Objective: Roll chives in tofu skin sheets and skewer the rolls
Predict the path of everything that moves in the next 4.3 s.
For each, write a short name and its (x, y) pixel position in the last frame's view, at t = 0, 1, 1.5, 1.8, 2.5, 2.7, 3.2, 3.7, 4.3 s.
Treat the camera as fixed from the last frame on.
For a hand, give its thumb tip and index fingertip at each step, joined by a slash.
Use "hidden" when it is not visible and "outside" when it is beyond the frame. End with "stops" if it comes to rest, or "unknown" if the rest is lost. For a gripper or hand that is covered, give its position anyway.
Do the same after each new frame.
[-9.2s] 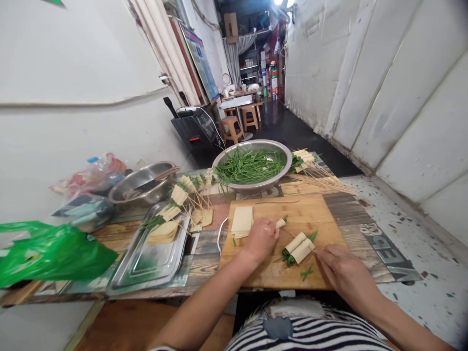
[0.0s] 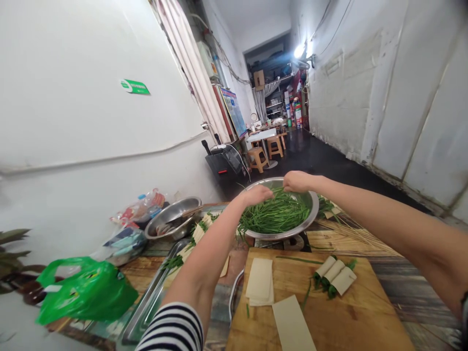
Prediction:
small bunch of green chives: (278, 192) (275, 191) (268, 207) (268, 210) (270, 198) (268, 193) (267, 202) (265, 264) (278, 286)
right hand: (284, 190)/(288, 192) (274, 191)/(278, 200) (272, 195)/(273, 190) (275, 197)/(272, 196) (281, 186)/(279, 188) (280, 180)/(279, 182) (279, 225)/(265, 214) (272, 259)/(266, 243) unknown

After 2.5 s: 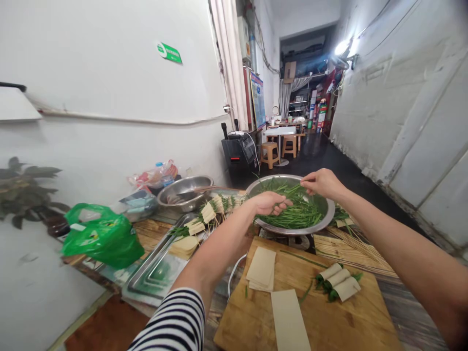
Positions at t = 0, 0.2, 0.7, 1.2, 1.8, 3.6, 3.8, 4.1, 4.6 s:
tofu skin sheet: (290, 321) (290, 321) (290, 321) (290, 321) (290, 321) (286, 308) stops
small bunch of green chives: (288, 194) (287, 189) (290, 197) (277, 255) (285, 278) (295, 332) (294, 337) (293, 330) (295, 324)
left hand: (288, 198)/(291, 204) (288, 195)/(295, 198) (291, 187)/(295, 187) (293, 244)/(291, 252) (298, 276)/(304, 289) (290, 349)/(289, 340) outside/(294, 340) (292, 341)/(291, 340) (288, 332)/(292, 334)
right hand: (301, 185)/(299, 187) (304, 179)/(301, 181) (299, 221)/(285, 208) (286, 252)/(282, 236) unknown

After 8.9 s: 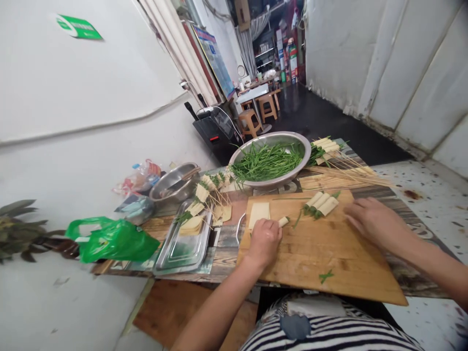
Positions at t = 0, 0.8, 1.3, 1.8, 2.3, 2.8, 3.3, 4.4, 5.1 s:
bamboo skewer of tofu skin chive rolls: (325, 204) (305, 240) (306, 239) (301, 237) (294, 230) (298, 226) (309, 215) stops
tofu skin chive roll: (314, 199) (293, 234) (295, 232) (291, 231) (285, 225) (289, 221) (301, 210) stops
tofu skin sheet: (281, 223) (283, 221) (283, 220) (283, 220) (281, 220) (285, 217) (297, 206) stops
left hand: (280, 227)/(278, 230) (282, 226)/(281, 231) (282, 226)/(282, 230) (282, 225)/(283, 231) (279, 224)/(283, 233) (296, 231)/(286, 224) (310, 222)/(297, 208) (311, 223)/(297, 211) (306, 227)/(298, 217)
right hand: (349, 215)/(353, 219) (340, 253)/(329, 250) (339, 253)/(329, 249) (332, 250)/(326, 250) (321, 240)/(315, 243) (325, 237)/(319, 244) (348, 185)/(349, 191) unknown

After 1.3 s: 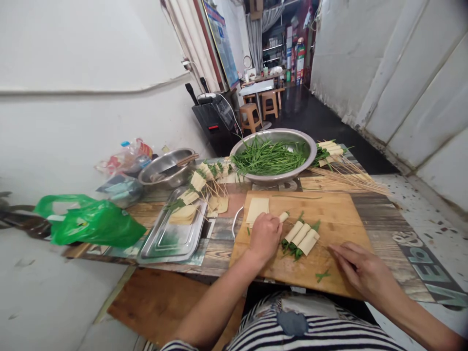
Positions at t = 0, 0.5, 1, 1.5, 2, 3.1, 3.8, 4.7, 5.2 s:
bamboo skewer of tofu skin chive rolls: (305, 239) (300, 237) (293, 229) (297, 225) (308, 216) stops
tofu skin chive roll: (294, 231) (290, 229) (284, 224) (289, 220) (300, 210) stops
tofu skin sheet: (282, 218) (282, 219) (280, 218) (285, 215) (297, 206) stops
thin bamboo skewer: hidden hidden hidden hidden hidden hidden (335, 239) (331, 238) (327, 234)
left hand: (280, 224)/(279, 228) (281, 223)/(281, 229) (278, 222)/(281, 231) (294, 230)/(285, 222) (309, 223)/(297, 207) (309, 224)/(297, 210) (305, 227)/(298, 217) (305, 227)/(300, 221) (304, 226)/(301, 220)
right hand: (336, 255)/(325, 250) (330, 252)/(322, 251) (320, 241)/(312, 243) (325, 238)/(317, 244) (347, 190)/(347, 196) unknown

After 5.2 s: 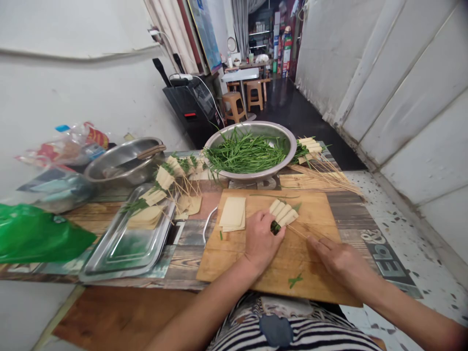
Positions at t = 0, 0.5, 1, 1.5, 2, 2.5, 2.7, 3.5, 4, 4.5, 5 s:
bamboo skewer of tofu skin chive rolls: (287, 214) (285, 214) (283, 212) (283, 212) (283, 212) (283, 215) (288, 214) (285, 214) (302, 199) (302, 199) hidden
tofu skin chive roll: (279, 209) (277, 209) (277, 208) (277, 207) (276, 208) (276, 209) (282, 206) (276, 209) (294, 192) (294, 192) hidden
tofu skin sheet: (273, 206) (273, 205) (272, 204) (271, 204) (271, 205) (272, 205) (276, 203) (272, 206) (288, 190) (288, 190) hidden
thin bamboo skewer: (302, 234) (296, 231) (294, 229) (292, 227) (289, 226) (302, 232) (306, 236) (302, 236) hidden hidden hidden
left hand: (280, 226)/(277, 221) (281, 226)/(279, 223) (281, 225)/(279, 223) (280, 225)/(279, 224) (281, 226)/(279, 223) (286, 225)/(279, 218) (290, 219)/(283, 204) (268, 215)/(270, 203) (230, 242)/(232, 230) (234, 243)/(240, 232) (201, 263)/(210, 251)
right hand: (322, 252)/(303, 241) (319, 251)/(299, 237) (316, 249)/(294, 235) (310, 241)/(295, 233) (304, 234)/(289, 228) (304, 227)/(306, 228) (314, 229)/(310, 227) (311, 240)/(310, 228) (335, 232)/(333, 235) unknown

